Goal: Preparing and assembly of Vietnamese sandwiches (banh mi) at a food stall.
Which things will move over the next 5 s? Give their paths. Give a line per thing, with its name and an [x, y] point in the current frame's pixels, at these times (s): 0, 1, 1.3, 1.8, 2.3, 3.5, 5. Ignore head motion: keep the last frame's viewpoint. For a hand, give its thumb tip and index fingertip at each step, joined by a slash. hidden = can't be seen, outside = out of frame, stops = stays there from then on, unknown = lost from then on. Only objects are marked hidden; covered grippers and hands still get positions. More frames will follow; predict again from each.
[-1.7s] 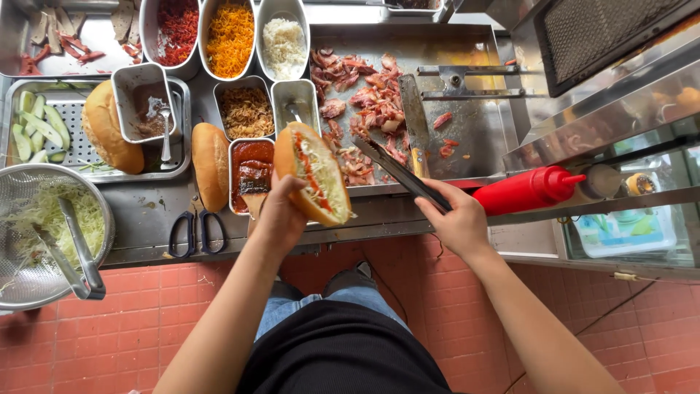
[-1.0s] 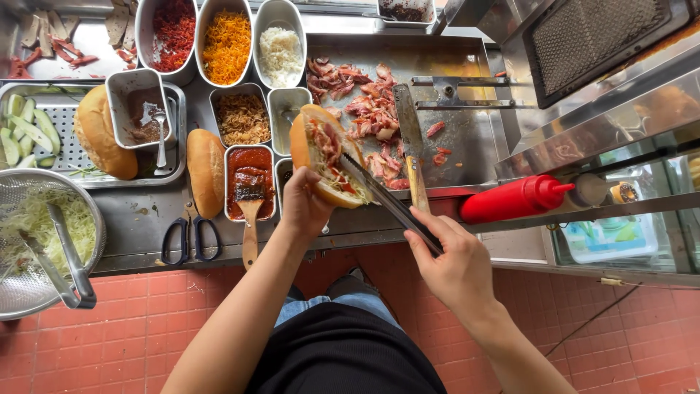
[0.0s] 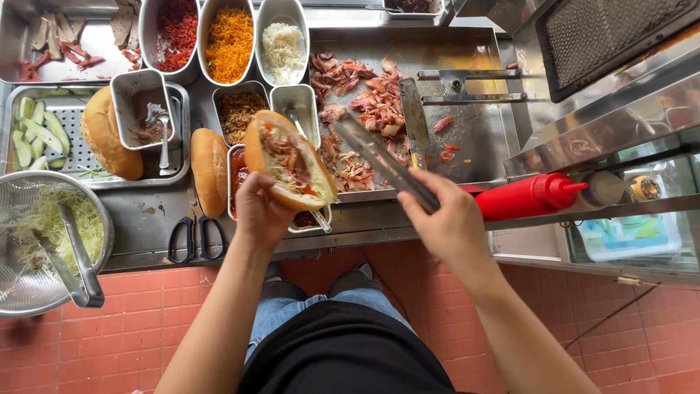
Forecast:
filled baguette sandwich: [289, 160] [296, 159] [300, 156] [290, 157] [287, 164] [303, 170] [290, 189]
metal meat tongs: [385, 163] [380, 189] [366, 214] [368, 215] [357, 160] [388, 159] [378, 185]
left hand: [272, 178]/[283, 155] [279, 179]/[290, 155] [283, 184]/[296, 152] [274, 180]/[284, 153] [269, 185]/[277, 162] [252, 170]/[291, 156] [258, 180]/[286, 174]
right hand: [401, 201]/[408, 175] [399, 231]/[403, 204] [395, 258]/[397, 225] [391, 251]/[391, 222] [371, 190]/[376, 172] [393, 203]/[406, 180] [390, 208]/[392, 191]

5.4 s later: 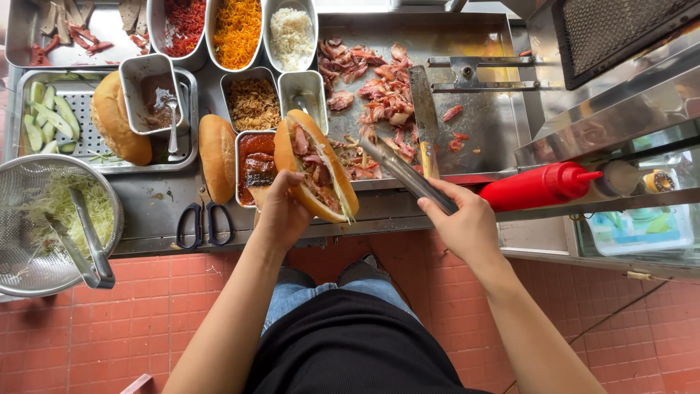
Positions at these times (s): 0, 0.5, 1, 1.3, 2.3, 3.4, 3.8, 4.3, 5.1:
filled baguette sandwich: [315, 166] [318, 166] [316, 165] [319, 158] [77, 139] [62, 84] [76, 98] stops
metal meat tongs: [407, 173] [386, 180] [411, 173] [369, 207] [389, 141] [370, 155] stops
dark-handled scissors: [203, 214] [203, 214] [203, 214] [203, 214] [203, 214] [203, 214] [205, 206] [183, 237] [328, 274]
plain baguette roll: [117, 120] [117, 120] [117, 120] [117, 120] [117, 120] [117, 120] [119, 114] [62, 108] [269, 84]
left hand: [302, 172]/[308, 164] [301, 173]/[309, 163] [302, 174]/[308, 164] [306, 171]/[310, 157] [11, 125]/[76, 118] [105, 100]/[75, 82] [129, 113]/[92, 93] [50, 101]/[28, 93] [233, 43]/[272, 49]
right hand: [423, 206]/[428, 182] [404, 210]/[410, 189] [427, 214]/[430, 187] [395, 244]/[395, 216] [393, 178]/[407, 172] [184, 226]/[186, 218] [194, 234]/[219, 209] [163, 261]/[172, 266] [327, 301]/[309, 301]

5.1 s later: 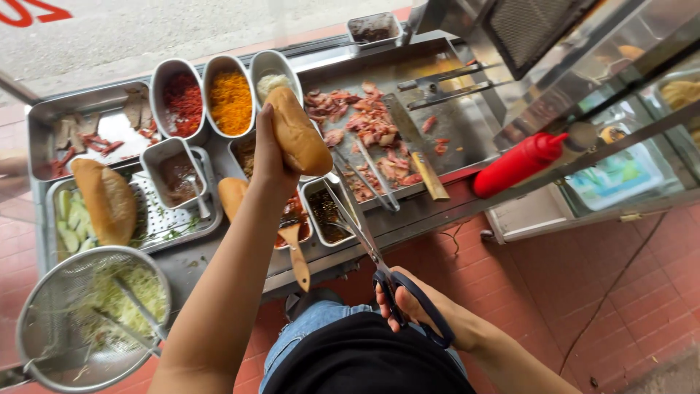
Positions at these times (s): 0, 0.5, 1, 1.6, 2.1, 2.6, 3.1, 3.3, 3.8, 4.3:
dark-handled scissors: [385, 274] [410, 249] [417, 240] [385, 258] [288, 297] [251, 280] [248, 268] [252, 273] stops
plain baguette roll: [297, 131] [371, 152] [387, 170] [340, 221] [171, 281] [212, 282] [222, 261] [213, 260] [210, 249] [152, 216]
left hand: [264, 108]/[288, 106] [356, 130]/[356, 119] [386, 151]/[353, 116] [345, 230]/[320, 188] [160, 267]/[139, 267] [221, 264]/[198, 261] [240, 262]/[212, 242] [242, 270]/[210, 239] [232, 266]/[189, 236] [176, 220]/[137, 210]
right hand: [403, 283]/[379, 298] [417, 262]/[399, 262] [417, 240]/[407, 259] [392, 253]/[378, 285] [268, 292]/[286, 324] [232, 299]/[263, 296] [241, 295]/[264, 269] [263, 285]/[254, 276] [380, 281]/[361, 276] [340, 287]/[325, 281]

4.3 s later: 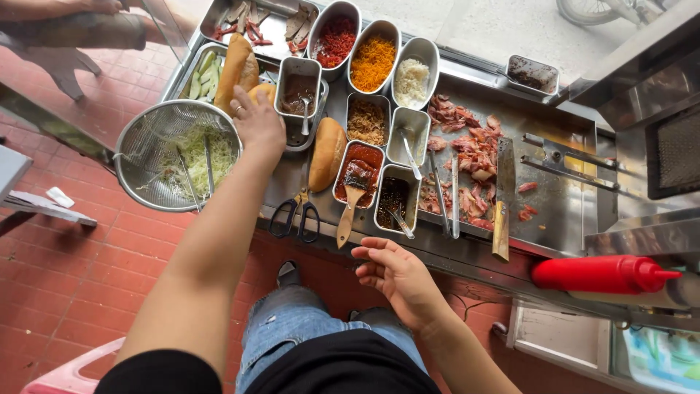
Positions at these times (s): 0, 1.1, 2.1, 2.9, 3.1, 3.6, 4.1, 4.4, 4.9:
left hand: [276, 122]/[256, 94] outside [492, 384]/outside unknown
right hand: [375, 254]/[364, 243] [288, 280]/[291, 270] outside outside outside outside outside outside outside

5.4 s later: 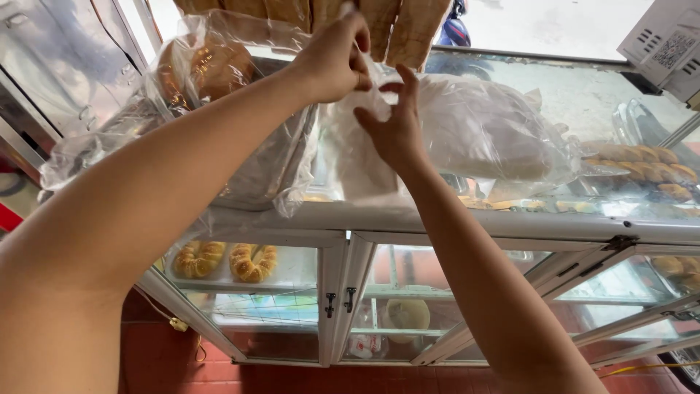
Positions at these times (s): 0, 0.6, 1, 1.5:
small translucent plastic bag: [359, 120] outside [127, 207] outside
left hand: [367, 82]/[363, 53] [211, 7]/[217, 15] outside/[7, 244] outside
right hand: [357, 118]/[391, 65] [369, 114]/[395, 84] [37, 346]/[24, 341] outside

